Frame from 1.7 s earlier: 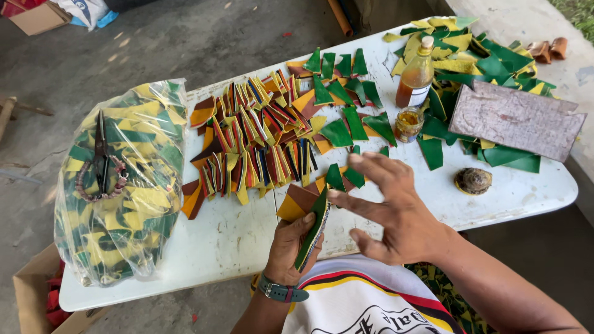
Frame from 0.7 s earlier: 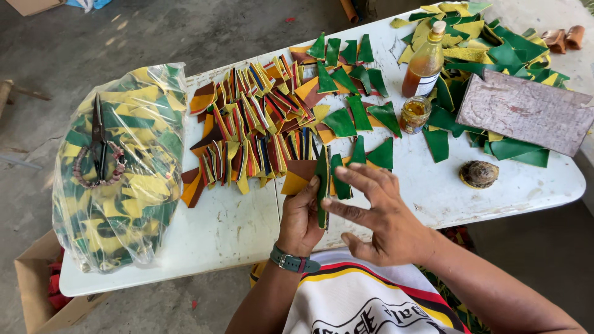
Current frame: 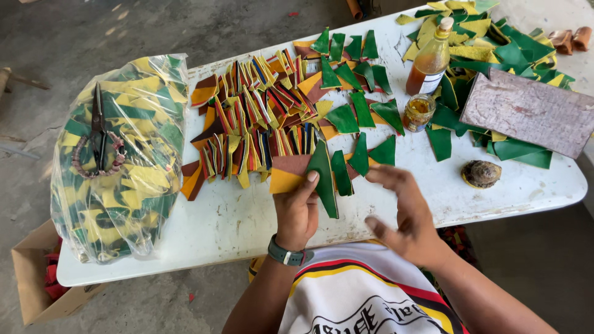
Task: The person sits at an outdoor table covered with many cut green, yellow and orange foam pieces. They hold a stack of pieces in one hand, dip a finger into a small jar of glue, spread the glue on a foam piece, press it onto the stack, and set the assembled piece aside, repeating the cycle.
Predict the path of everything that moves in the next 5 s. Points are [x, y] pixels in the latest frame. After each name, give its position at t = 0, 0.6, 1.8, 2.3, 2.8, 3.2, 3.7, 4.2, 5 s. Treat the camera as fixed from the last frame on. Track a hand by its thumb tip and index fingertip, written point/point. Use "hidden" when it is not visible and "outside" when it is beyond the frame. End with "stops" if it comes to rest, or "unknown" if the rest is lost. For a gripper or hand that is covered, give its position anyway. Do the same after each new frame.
green, brown and orange foam stack with pointed green top: [309, 176] [305, 183] [317, 188] stops
green, brown and orange foam stack with wide green top: [192, 179] [192, 179] [192, 179] [192, 179] [181, 166] [183, 166] [207, 177] [303, 169] [301, 230]
left hand: [313, 176]/[305, 163] [312, 181]/[306, 175] [243, 205]/[230, 198] [197, 166]/[196, 167] [214, 164]/[204, 158] [205, 159]/[200, 154] [196, 169]/[204, 156] [291, 201]/[286, 170] [288, 237]/[292, 232]
right hand: [363, 228]/[366, 180] [401, 180]/[411, 139] [369, 171]/[370, 137] [409, 183]/[421, 149] [406, 186]/[418, 151] [399, 187]/[412, 154] [369, 179]/[390, 127] [334, 165]/[348, 117] [412, 136]/[415, 106]

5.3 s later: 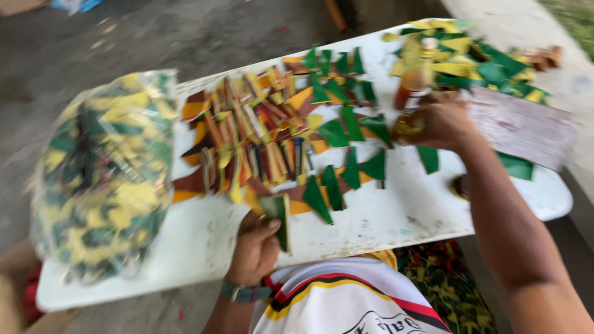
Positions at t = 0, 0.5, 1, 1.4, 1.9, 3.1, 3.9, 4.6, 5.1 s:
green, brown and orange foam stack with wide green top: [271, 212] [296, 186] [318, 196] [310, 190] [305, 190] [315, 183] [312, 177] [311, 187] [313, 179]
left hand: [277, 225]/[270, 210] [298, 199]/[297, 176] [325, 218]/[325, 187] [315, 199]/[312, 178] [304, 195]/[302, 184] [308, 194]/[310, 177] [309, 186]/[314, 181] [307, 199]/[306, 181] [311, 189]/[309, 176]
right hand: [401, 145]/[402, 117] [399, 189]/[400, 154] [346, 191]/[339, 148] [345, 196]/[342, 148] [350, 211]/[337, 173] [418, 163]/[413, 135] [344, 216]/[333, 185] [398, 154]/[396, 119] [411, 180]/[399, 144]

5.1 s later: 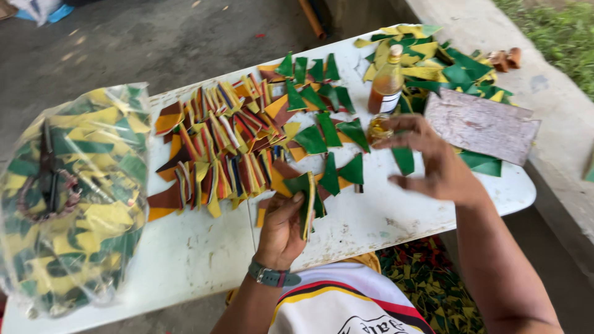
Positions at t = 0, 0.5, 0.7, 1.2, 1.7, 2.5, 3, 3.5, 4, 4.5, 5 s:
green, brown and orange foam stack with wide green top: [296, 189] [297, 186] [295, 184] [290, 184] [276, 179] [273, 178] [272, 183] [277, 182] [281, 182] [282, 184] [284, 186]
left hand: [296, 197]/[294, 185] [298, 192]/[300, 181] [296, 192]/[298, 178] [292, 190]/[293, 174] [296, 193]/[291, 174] [286, 196]/[282, 179] [287, 203]/[273, 193] [289, 199]/[282, 185] [293, 198]/[291, 179] [292, 203]/[289, 188] [296, 204]/[294, 185]
right hand: [390, 184]/[377, 150] [343, 237]/[321, 197] [339, 234]/[322, 198] [336, 242]/[314, 209] [312, 214]/[326, 153] [335, 265]/[307, 233] [384, 140]/[384, 121] [383, 144]/[377, 121] [351, 266]/[321, 236] [339, 268]/[316, 230] [340, 267]/[312, 227]

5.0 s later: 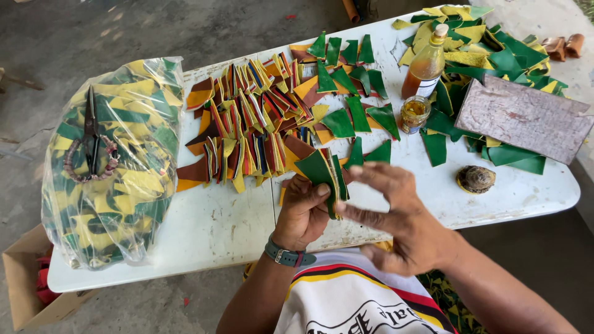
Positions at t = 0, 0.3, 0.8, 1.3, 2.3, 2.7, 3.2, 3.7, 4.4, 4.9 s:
green, brown and orange foam stack with wide green top: [315, 169] [321, 173] [325, 178] [328, 183] [314, 173] [267, 188] [284, 196] [283, 197] [288, 198] [288, 198]
brown and orange foam stack with long green strip: [192, 174] [192, 174] [192, 174] [192, 174] [192, 174] [192, 174] [192, 174] [192, 174] [177, 172] [170, 150]
left hand: [325, 187]/[324, 169] [327, 198]/[330, 167] [333, 206]/[334, 180] [335, 212]/[337, 180] [325, 192]/[322, 167] [286, 198]/[278, 183] [300, 202]/[289, 190] [301, 206]/[288, 198] [218, 152]/[203, 154] [173, 144]/[171, 148]
right hand: [367, 253]/[342, 210] [362, 239]/[347, 198] [364, 242]/[343, 198] [369, 224]/[348, 176] [369, 242]/[345, 200] [398, 210]/[417, 159] [361, 190]/[356, 134] [299, 193]/[294, 155] [303, 197]/[292, 156] [314, 195]/[309, 150]

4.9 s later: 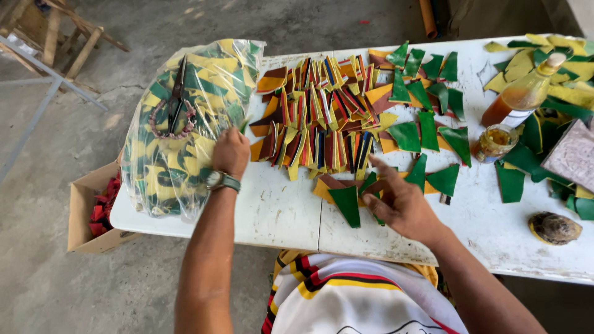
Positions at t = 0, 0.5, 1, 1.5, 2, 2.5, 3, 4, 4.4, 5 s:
brown and orange foam stack with long green strip: [240, 128] [355, 181] [401, 156] [399, 164] [403, 173] [396, 171] [444, 233] [387, 182] [385, 180] [375, 179]
left hand: [243, 124]/[240, 126] [341, 182]/[343, 169] [395, 175]/[389, 150] [400, 189]/[414, 167] [418, 185]/[408, 154] [409, 177]/[399, 153] [437, 240]/[437, 236] [403, 193]/[394, 167] [402, 196]/[402, 174] [378, 182]/[385, 174]
right hand: [368, 201]/[373, 156] [356, 189]/[380, 123] [424, 174]/[449, 142] [418, 182]/[436, 155] [435, 192]/[479, 159] [429, 194]/[447, 162] [481, 164]/[488, 133] [460, 189]/[478, 156] [418, 196]/[442, 158] [437, 222]/[435, 185]

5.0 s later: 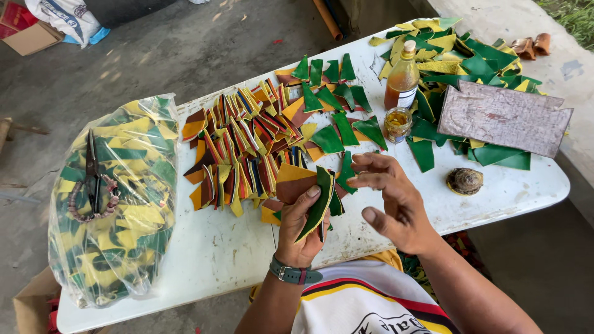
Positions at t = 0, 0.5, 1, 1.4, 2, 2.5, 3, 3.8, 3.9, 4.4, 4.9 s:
brown and orange foam stack with long green strip: [307, 191] [306, 193] [304, 193] [304, 193] [296, 191] [295, 190] [295, 193] [307, 188] [309, 187] stops
left hand: [313, 191]/[318, 182] [307, 192]/[311, 180] [310, 192]/[316, 181] [307, 196]/[311, 181] [307, 192]/[299, 169] [304, 190]/[299, 171] [311, 203]/[305, 179] [317, 197]/[319, 182] [318, 195]/[316, 179] [316, 197]/[318, 184] [312, 192]/[320, 185]
right hand: [364, 215]/[352, 183] [347, 225]/[337, 185] [346, 229]/[335, 195] [340, 233]/[333, 190] [330, 204]/[342, 157] [331, 199]/[346, 157] [396, 146]/[404, 110] [419, 152]/[416, 129] [409, 174]/[401, 142] [358, 213]/[345, 161] [354, 228]/[338, 182]

